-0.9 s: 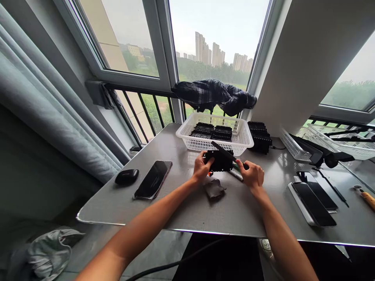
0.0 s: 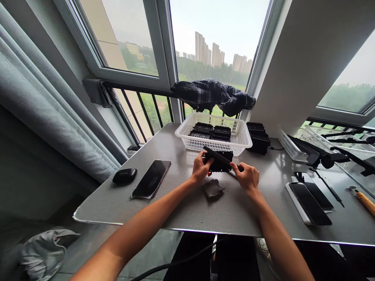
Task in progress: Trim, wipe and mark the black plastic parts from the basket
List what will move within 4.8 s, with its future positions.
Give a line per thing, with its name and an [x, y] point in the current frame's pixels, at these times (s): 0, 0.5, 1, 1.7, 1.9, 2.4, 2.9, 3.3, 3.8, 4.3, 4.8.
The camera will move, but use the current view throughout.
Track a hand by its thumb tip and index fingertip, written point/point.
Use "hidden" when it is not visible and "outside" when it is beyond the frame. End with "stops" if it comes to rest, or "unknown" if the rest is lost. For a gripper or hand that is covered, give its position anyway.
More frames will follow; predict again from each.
flat metal file with black and yellow handle: [228, 162] [231, 160] [229, 160] [233, 158] [223, 163] [226, 162] [241, 151] [237, 155] [230, 158] [242, 154] [241, 154]
left hand: [215, 158]/[211, 155] [214, 158]/[211, 155] [213, 157]/[210, 154] [213, 157]/[210, 154] [215, 158]/[212, 154] [215, 159]/[212, 154] [220, 165]/[217, 161] [219, 160]/[213, 155] [210, 151]/[209, 151] [223, 166]/[221, 157] [216, 159]/[209, 152]
right hand: [231, 163]/[237, 170] [234, 162]/[239, 170] [234, 161]/[239, 171] [236, 160]/[239, 171] [228, 164]/[232, 172] [230, 163]/[234, 171] [229, 162]/[241, 160] [233, 161]/[236, 169] [226, 168]/[232, 173] [235, 161]/[235, 165] [240, 158]/[238, 163]

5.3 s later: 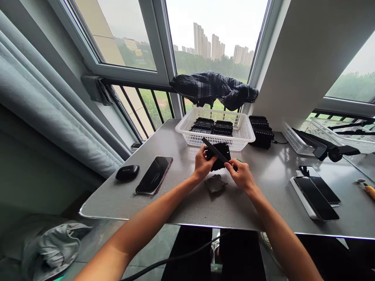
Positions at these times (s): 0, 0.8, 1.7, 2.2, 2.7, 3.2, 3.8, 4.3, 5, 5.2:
flat metal file with black and yellow handle: [226, 161] [229, 158] [233, 156] [240, 152] [230, 160] [230, 159] [232, 158] [233, 157] [240, 154] [227, 160]
left hand: [219, 155]/[213, 151] [218, 155]/[211, 150] [216, 154]/[208, 145] [221, 157]/[216, 150] [219, 156]/[213, 152] stops
right hand: [225, 164]/[226, 169] [230, 161]/[230, 166] [228, 162]/[229, 164] [240, 154]/[239, 158] [231, 161]/[237, 165] [233, 159]/[238, 165] [235, 158]/[239, 164] [236, 157]/[240, 165] [241, 155]/[245, 163] [230, 160]/[235, 163]

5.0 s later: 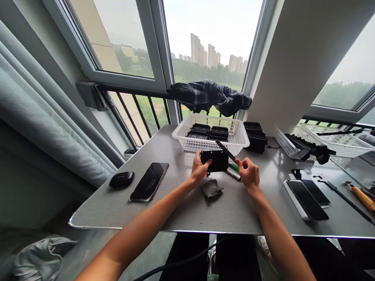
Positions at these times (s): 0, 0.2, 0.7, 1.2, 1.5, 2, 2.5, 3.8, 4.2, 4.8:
black plastic part with toothed edges: [214, 162] [216, 162] [217, 164] [221, 167] [220, 166] [219, 165] [221, 161] [213, 164] [213, 162] [217, 162]
flat metal file with black and yellow handle: [235, 159] [223, 165] [224, 163] [237, 156] [241, 156] [239, 157] [242, 158] [227, 162] [232, 160] [235, 167]
left hand: [212, 160]/[207, 154] [213, 160]/[208, 155] [214, 162]/[209, 157] [217, 165]/[213, 160] [217, 165]/[213, 159] [214, 158]/[212, 156] [218, 162]/[212, 155] [214, 160]/[209, 156] [214, 159]/[208, 156] [214, 159]/[211, 154]
right hand: [236, 160]/[240, 168] [225, 165]/[230, 168] [227, 164]/[232, 168] [227, 162]/[235, 161] [232, 160]/[234, 164] [231, 160]/[232, 162] [232, 160]/[233, 167] [227, 164]/[230, 176] [232, 161]/[230, 170] [226, 166]/[226, 166]

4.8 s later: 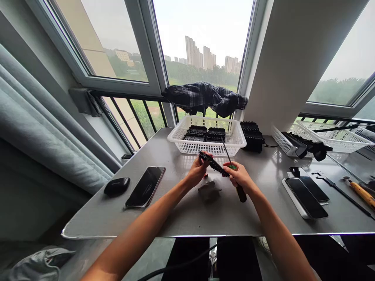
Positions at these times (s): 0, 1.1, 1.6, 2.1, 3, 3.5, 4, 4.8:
black plastic part with toothed edges: [213, 164] [217, 159] [215, 157] [213, 155] [209, 156] [208, 156] [221, 163] [217, 159]
flat metal file with black and yellow handle: [233, 168] [244, 157] [226, 171] [229, 171] [236, 165] [239, 162] [239, 159] [231, 165]
right hand: [223, 167]/[223, 167] [240, 156]/[237, 158] [225, 168]/[229, 177] [225, 167]/[231, 176] [234, 162]/[243, 172] [236, 160]/[244, 170] [231, 161]/[237, 167] [223, 169]/[223, 171]

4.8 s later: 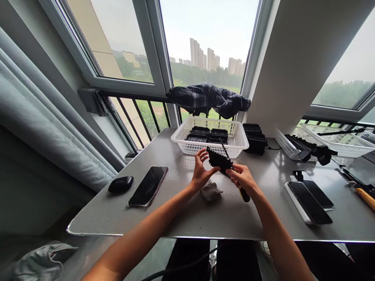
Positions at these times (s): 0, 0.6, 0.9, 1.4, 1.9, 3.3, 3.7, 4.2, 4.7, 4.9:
black plastic part with toothed edges: [219, 161] [209, 163] [211, 169] [210, 168] [211, 166] [211, 167] [212, 168] [212, 167] [216, 173] [216, 172]
flat metal file with black and yellow handle: [233, 167] [231, 167] [228, 174] [233, 174] [234, 172] [232, 173] [233, 173] [233, 172] [232, 169] [233, 167]
left hand: [220, 168]/[207, 151] [211, 164]/[198, 159] [209, 169]/[203, 162] [210, 166]/[200, 159] [210, 165]/[199, 159] [210, 167]/[200, 160] [210, 167]/[200, 160] [211, 167]/[200, 160] [217, 171]/[206, 165] [216, 171]/[206, 165]
right hand: [225, 172]/[225, 174] [231, 166]/[235, 177] [223, 174]/[232, 182] [229, 170]/[237, 179] [230, 170]/[239, 178] [228, 172]/[238, 179] [229, 171]/[237, 178] [228, 171]/[237, 178] [223, 175]/[230, 176] [225, 172]/[232, 176]

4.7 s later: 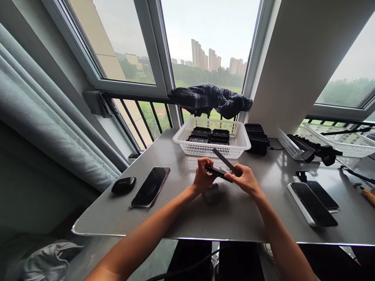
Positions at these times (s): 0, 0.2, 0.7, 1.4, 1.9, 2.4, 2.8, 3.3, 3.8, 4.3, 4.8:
black plastic part with toothed edges: [218, 173] [219, 173] [217, 170] [223, 168] [220, 164] stops
flat metal file with black and yellow handle: [234, 169] [236, 167] [239, 172] [246, 168] [244, 168] [242, 172] [240, 173] [245, 172] [241, 173] [240, 174] [244, 174]
left hand: [219, 171]/[208, 165] [218, 171]/[208, 165] [213, 170]/[204, 171] [222, 167]/[209, 148] [219, 166]/[214, 156] [218, 166]/[213, 163] stops
right hand: [225, 175]/[232, 177] [227, 173]/[234, 176] [229, 171]/[231, 171] [234, 167]/[234, 161] [234, 166]/[234, 163] [236, 168]/[245, 179] [233, 170]/[241, 179] [237, 169]/[245, 178] [235, 170]/[243, 178] [234, 170]/[243, 180] [236, 170]/[246, 181]

